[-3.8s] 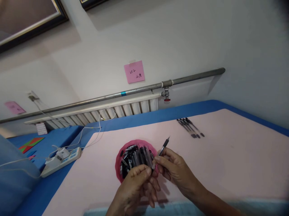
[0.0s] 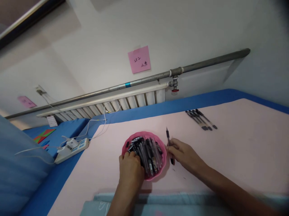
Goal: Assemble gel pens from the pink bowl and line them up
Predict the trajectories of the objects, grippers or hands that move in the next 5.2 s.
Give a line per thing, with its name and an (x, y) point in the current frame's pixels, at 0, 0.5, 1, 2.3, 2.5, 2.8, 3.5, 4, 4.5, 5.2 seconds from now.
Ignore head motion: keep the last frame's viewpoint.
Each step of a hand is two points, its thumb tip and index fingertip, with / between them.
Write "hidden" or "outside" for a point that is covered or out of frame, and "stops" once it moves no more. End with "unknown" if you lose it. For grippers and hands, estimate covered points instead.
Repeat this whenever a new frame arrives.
black gel pen: (170, 146) (169, 145) (156, 163) (155, 163) (155, 162) (154, 163) (154, 164) (155, 162) stops
left hand: (139, 165)/(140, 163) (137, 151)/(139, 151) (135, 147)/(135, 148) (142, 146)/(141, 148) (140, 145)/(142, 144) (143, 148)/(143, 148) (143, 147)/(143, 149) (142, 146)/(145, 145) (142, 146)/(144, 149) (142, 147)/(144, 148)
right hand: (167, 146)/(172, 151) (167, 145)/(168, 150) (158, 166)/(161, 173) (155, 167)/(154, 173) (153, 165)/(154, 174) (154, 166)/(154, 175) (154, 167)/(157, 177) (155, 166)/(160, 177) (155, 167)/(161, 177) (156, 163)/(163, 175)

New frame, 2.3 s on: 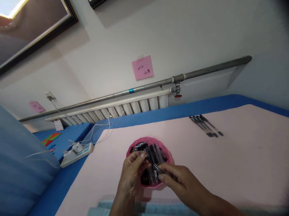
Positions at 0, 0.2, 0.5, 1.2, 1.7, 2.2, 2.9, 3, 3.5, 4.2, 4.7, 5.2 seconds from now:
black gel pen: (160, 170) (159, 168) (159, 170) (159, 171) (160, 169) (159, 171) (161, 171) (168, 170) (175, 151) (164, 164) (160, 164) (163, 175)
clear and black pen cap: hidden hidden hidden hidden hidden hidden hidden hidden hidden (137, 154) (145, 159) (153, 169)
left hand: (147, 152)/(145, 154) (144, 151)/(146, 150) (147, 153)/(147, 154) (148, 153)/(147, 155) (147, 152)/(149, 151) (147, 152)/(148, 155) (146, 153)/(148, 154) (139, 149)/(141, 147) (134, 169)/(142, 164) (138, 156)/(142, 152) (140, 160)/(147, 157) (151, 167)/(159, 167)
right hand: (160, 174)/(159, 181) (158, 172)/(158, 181) (158, 173)/(158, 183) (159, 174)/(162, 184) (159, 173)/(165, 184) (159, 174)/(166, 185) (160, 170)/(168, 183) (163, 161)/(168, 173) (172, 148)/(170, 155) (164, 166)/(158, 162) (165, 166)/(161, 165) (166, 181)/(168, 180)

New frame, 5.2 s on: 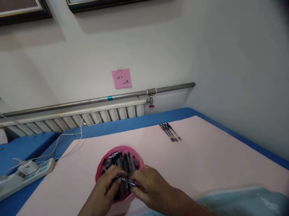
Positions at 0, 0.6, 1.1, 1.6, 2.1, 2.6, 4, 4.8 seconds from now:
black gel pen: (133, 184) (184, 131) (176, 131) stops
clear and black pen cap: (124, 179) (180, 126) (172, 125) hidden hidden hidden hidden hidden
left hand: (122, 177)/(129, 176) (119, 170)/(119, 159) unknown
right hand: (135, 188)/(137, 187) (186, 135)/(184, 135) (179, 130)/(178, 132) (186, 128)/(182, 128) (130, 155)/(128, 159) (141, 149)/(141, 153) (137, 150)/(136, 157) unknown

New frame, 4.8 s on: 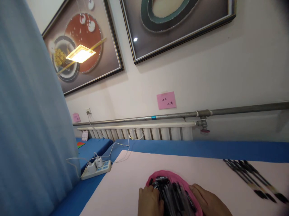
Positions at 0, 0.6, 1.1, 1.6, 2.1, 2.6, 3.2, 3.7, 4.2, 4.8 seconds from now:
clear pen barrel: hidden hidden hidden hidden hidden hidden hidden hidden (181, 200) (175, 193)
left hand: (161, 200)/(161, 196) (161, 201)/(161, 196) (162, 201)/(162, 197) (162, 202)/(162, 198) (154, 190)/(158, 189) (142, 184)/(145, 181) (152, 199)/(158, 198) (161, 205)/(165, 201) (166, 202)/(162, 205) (150, 176)/(148, 178)

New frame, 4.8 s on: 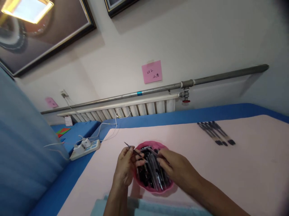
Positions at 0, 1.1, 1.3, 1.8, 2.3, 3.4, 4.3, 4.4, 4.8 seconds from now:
thin ink refill: (136, 152) (131, 148) (132, 149) (131, 148) (131, 149) (130, 148) (141, 147) (144, 148) (162, 150)
clear pen barrel: (157, 155) (154, 164) (155, 164) (154, 163) (154, 164) (154, 165) (157, 162) (158, 164) (165, 162)
left hand: (135, 147)/(134, 148) (130, 144)/(128, 143) (131, 144)/(129, 143) (130, 144)/(128, 143) (130, 144)/(127, 143) (130, 144)/(127, 142) (145, 150)/(146, 150) (144, 150)/(145, 148) (138, 157)/(139, 158)
right hand: (160, 158)/(160, 162) (157, 165)/(159, 171) (157, 165)/(158, 171) (157, 165)/(159, 171) (156, 166)/(159, 172) (156, 167)/(159, 173) (156, 163)/(157, 168) (156, 162)/(156, 165) (162, 154)/(161, 154)

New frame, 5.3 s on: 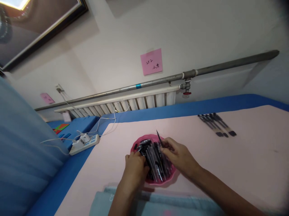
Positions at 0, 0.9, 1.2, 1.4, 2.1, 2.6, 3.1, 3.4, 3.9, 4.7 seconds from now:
thin ink refill: (161, 143) (149, 150) (149, 150) (149, 150) (156, 151) (157, 148) (156, 145) stops
clear pen barrel: (165, 154) (158, 154) (158, 155) (158, 155) (163, 157) (163, 154) stops
black pen grip section: hidden (136, 143) (135, 142) (136, 142) (146, 148) (138, 146) (133, 151) hidden hidden hidden
left hand: (149, 166)/(148, 166) (136, 141)/(134, 140) (134, 140)/(132, 140) (136, 140)/(134, 140) (147, 145)/(146, 145) (141, 148)/(143, 149) (128, 155)/(135, 154) (138, 165)/(145, 168) (134, 159)/(141, 160) (138, 161)/(148, 163)
right hand: (162, 147)/(161, 147) (156, 156)/(149, 155) (157, 156)/(149, 154) (156, 156)/(149, 154) (156, 156)/(150, 156) (158, 151)/(153, 147) stops

